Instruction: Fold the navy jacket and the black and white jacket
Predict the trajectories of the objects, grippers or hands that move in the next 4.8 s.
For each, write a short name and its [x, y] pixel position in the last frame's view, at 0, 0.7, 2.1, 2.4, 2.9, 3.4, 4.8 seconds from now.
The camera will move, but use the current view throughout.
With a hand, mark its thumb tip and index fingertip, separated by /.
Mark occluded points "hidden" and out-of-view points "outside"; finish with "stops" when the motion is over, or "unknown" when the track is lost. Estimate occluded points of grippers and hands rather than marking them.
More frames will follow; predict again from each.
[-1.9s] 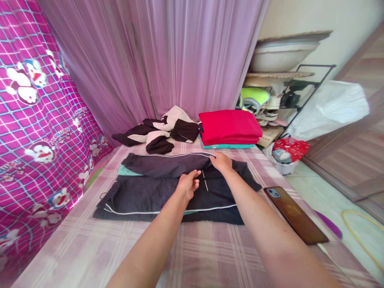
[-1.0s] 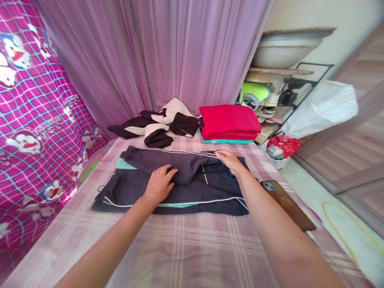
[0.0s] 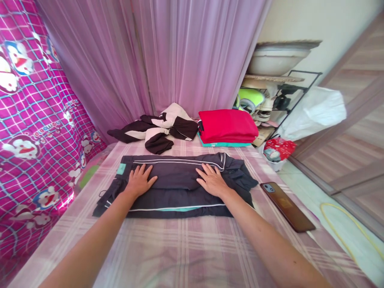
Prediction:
navy jacket with white piping: [179, 185] [176, 180] [172, 185] [171, 187] [172, 187] [168, 189] [177, 188]
left hand: [156, 176]/[152, 165] [186, 189]/[192, 184] [151, 167]/[144, 160] stops
right hand: [197, 178]/[196, 170] [219, 165]/[217, 166] [208, 156]/[209, 153] [217, 154]/[225, 154] [220, 149]/[222, 143] [209, 164]/[209, 157] unknown

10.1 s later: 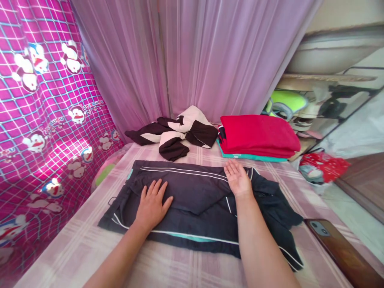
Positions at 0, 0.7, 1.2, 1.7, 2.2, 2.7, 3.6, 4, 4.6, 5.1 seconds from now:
black and white jacket: [176, 132] [176, 132] [176, 132] [176, 132] [176, 132] [176, 132] [177, 131] [184, 129] [181, 127] [179, 131]
left hand: [171, 196]/[167, 182] [185, 170]/[184, 166] [158, 161]/[157, 162] [170, 163]/[171, 163] [181, 170]/[177, 170] [192, 174]/[189, 168] [166, 152]/[162, 147] [179, 134]/[178, 132] [175, 147]/[173, 137] [169, 151]/[169, 136]

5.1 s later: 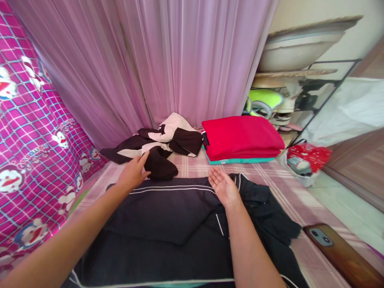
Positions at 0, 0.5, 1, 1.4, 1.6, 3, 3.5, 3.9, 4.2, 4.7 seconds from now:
left hand: [149, 169]/[147, 151] [164, 134]/[166, 133] [174, 157]/[172, 150] [174, 155]/[170, 148] [173, 167]/[172, 159] [143, 191]/[140, 179] stops
right hand: [218, 170]/[216, 168] [218, 169]/[216, 168] [216, 169]/[215, 169] [215, 170]/[214, 169] [215, 170]/[214, 169] [183, 189]/[184, 180] [207, 180]/[212, 175] [237, 173]/[245, 172] [241, 175]/[243, 175] [208, 175]/[209, 165]

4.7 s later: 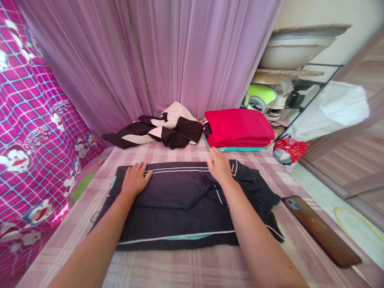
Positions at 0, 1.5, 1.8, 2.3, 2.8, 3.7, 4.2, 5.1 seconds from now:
navy jacket with white piping: [186, 203] [190, 205] [190, 205] [190, 205] [184, 204] [191, 196] [187, 196] [188, 197]
left hand: [151, 171]/[147, 163] [151, 172]/[147, 163] [146, 173]/[140, 165] [145, 173]/[138, 166] [131, 172]/[130, 164] [153, 169]/[149, 161] [157, 174]/[153, 164] [157, 174]/[152, 165]
right hand: [210, 159]/[211, 151] [209, 162]/[205, 159] [208, 162]/[205, 159] [206, 163]/[206, 161] [223, 164]/[222, 159] [200, 164]/[200, 155] [202, 169]/[206, 161] [183, 184]/[184, 174]

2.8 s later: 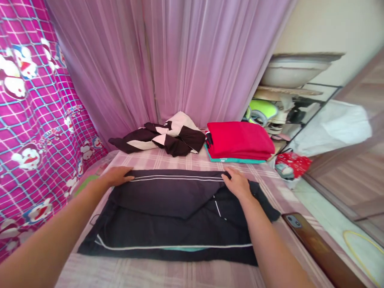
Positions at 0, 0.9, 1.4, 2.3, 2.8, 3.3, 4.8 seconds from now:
navy jacket with white piping: [183, 213] [190, 204] [186, 204] stops
left hand: [133, 176]/[133, 168] [155, 175]/[152, 166] [159, 180]/[155, 169] [158, 180]/[154, 170] stops
right hand: [224, 175]/[222, 169] [201, 173]/[201, 164] [203, 178]/[207, 170] [183, 191]/[185, 182] [184, 192]/[184, 182] [183, 192]/[184, 182] [193, 186]/[198, 177]

